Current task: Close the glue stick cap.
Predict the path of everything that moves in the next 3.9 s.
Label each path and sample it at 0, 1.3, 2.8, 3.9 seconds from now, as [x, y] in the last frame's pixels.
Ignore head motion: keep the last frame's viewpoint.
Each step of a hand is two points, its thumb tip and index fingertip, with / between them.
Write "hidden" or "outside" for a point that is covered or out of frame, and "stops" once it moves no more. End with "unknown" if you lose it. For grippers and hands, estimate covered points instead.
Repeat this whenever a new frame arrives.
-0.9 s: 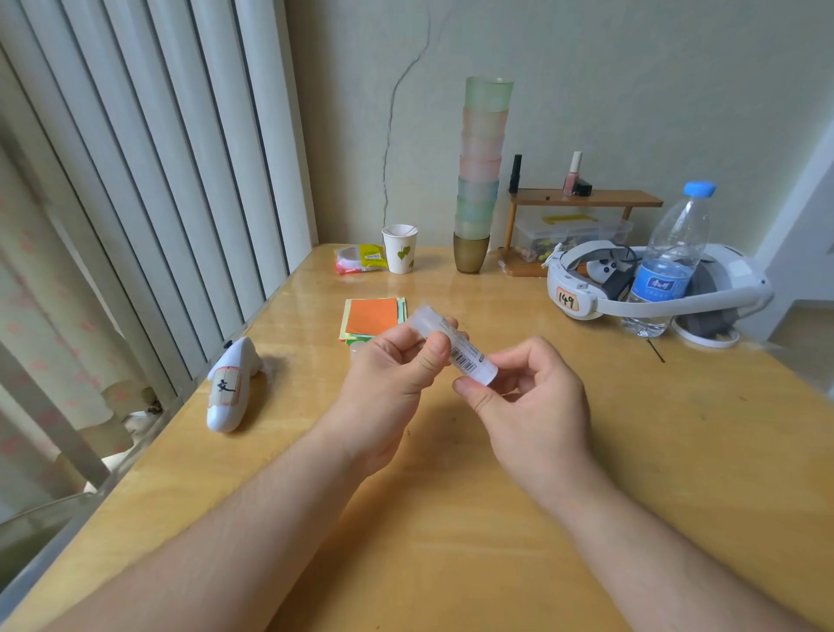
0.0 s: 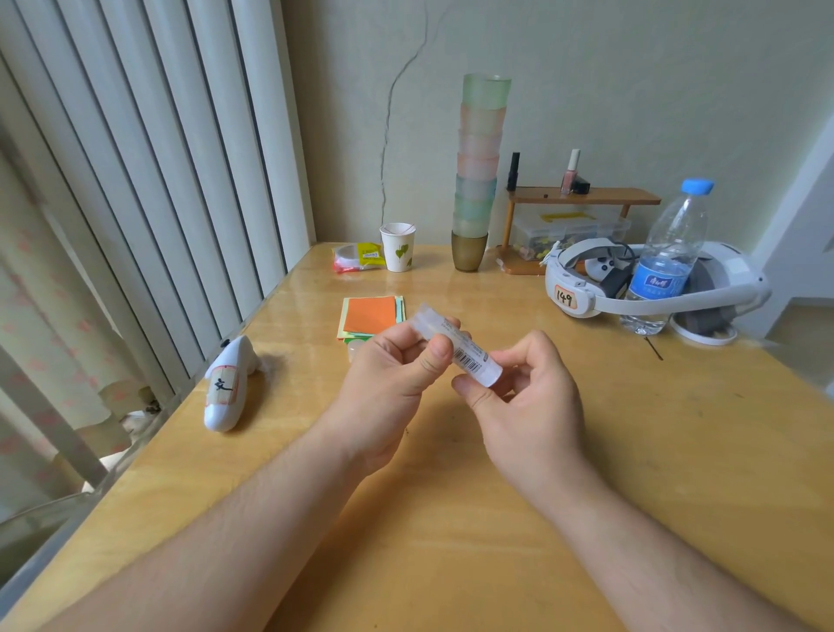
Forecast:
translucent glue stick cap: [356, 347] [362, 341] [412, 309] [453, 309]
left hand: [445, 344]/[456, 331] [376, 343]/[373, 337] [406, 307]/[403, 298] [458, 339]/[438, 281]
right hand: [453, 382]/[493, 370] [462, 371]/[449, 361] [453, 367]/[484, 341] [444, 369]/[458, 366]

